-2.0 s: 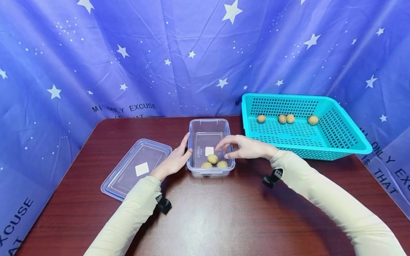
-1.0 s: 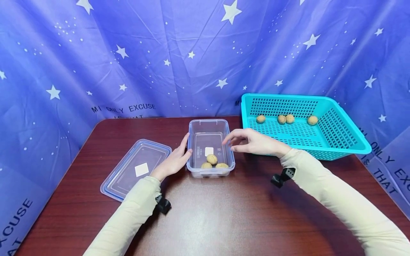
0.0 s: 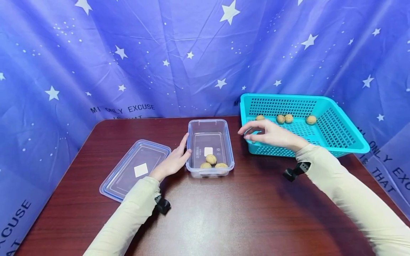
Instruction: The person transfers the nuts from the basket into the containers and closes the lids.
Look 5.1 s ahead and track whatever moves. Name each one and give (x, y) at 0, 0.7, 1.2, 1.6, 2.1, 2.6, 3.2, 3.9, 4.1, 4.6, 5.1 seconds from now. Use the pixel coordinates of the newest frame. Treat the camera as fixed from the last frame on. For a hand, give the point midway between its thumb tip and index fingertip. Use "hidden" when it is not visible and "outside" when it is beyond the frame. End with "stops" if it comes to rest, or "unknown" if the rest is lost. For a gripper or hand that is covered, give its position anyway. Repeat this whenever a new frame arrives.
right hand: (246, 136) (262, 127) (271, 120) (279, 110) (285, 104) (286, 103) (287, 107) (285, 113) (285, 114) (284, 116) (282, 117)

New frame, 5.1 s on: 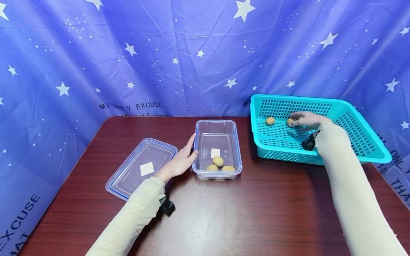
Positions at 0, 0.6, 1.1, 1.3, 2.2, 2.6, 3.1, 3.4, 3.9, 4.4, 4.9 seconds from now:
tan walnut: (291, 122) (275, 129) (273, 126) (272, 122) (269, 115) (266, 112) (255, 118) (244, 124) (232, 132) (225, 143) (222, 154)
right hand: (294, 120) (282, 127) (276, 126) (275, 123) (272, 115) (269, 113) (256, 118) (246, 123) (233, 133) (226, 145) (227, 145)

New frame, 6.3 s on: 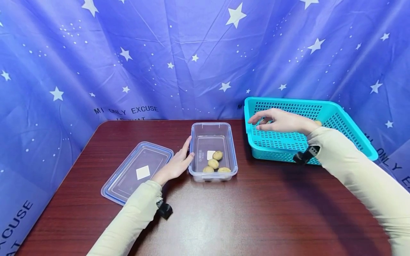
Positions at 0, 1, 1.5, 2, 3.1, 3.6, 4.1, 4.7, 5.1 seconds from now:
tan walnut: (317, 124) (317, 124) (317, 124) (317, 124) (317, 124) (313, 126) (310, 128) (303, 131) (303, 128)
right hand: (256, 126) (281, 118) (294, 115) (306, 113) unknown

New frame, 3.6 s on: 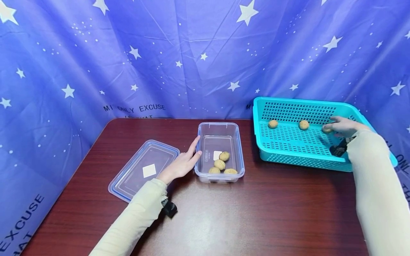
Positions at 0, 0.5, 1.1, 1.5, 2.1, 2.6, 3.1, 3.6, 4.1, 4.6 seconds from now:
tan walnut: (326, 129) (323, 130) (315, 134) (315, 130) (311, 126) (305, 122) (303, 119) (294, 120) (284, 123) (274, 128)

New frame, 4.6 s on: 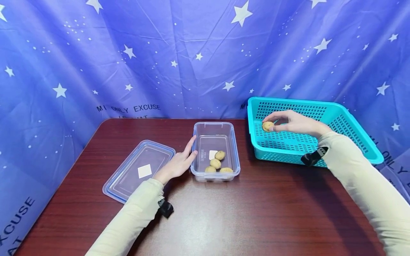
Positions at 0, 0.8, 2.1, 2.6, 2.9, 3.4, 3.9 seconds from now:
tan walnut: (268, 127) (253, 133) (229, 145) (228, 161) stops
right hand: (271, 125) (255, 133) (230, 146) (233, 141) (241, 136) (255, 126) (267, 120)

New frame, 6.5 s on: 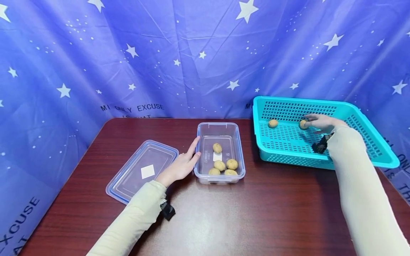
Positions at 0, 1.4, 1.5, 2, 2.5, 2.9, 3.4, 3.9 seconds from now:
tan walnut: (304, 124) (295, 121) (294, 120) (293, 116) (284, 115) (278, 117) (271, 118) (261, 124)
right hand: (308, 121) (297, 119) (296, 117) (294, 114) (287, 112) (281, 112) (274, 115) (263, 120)

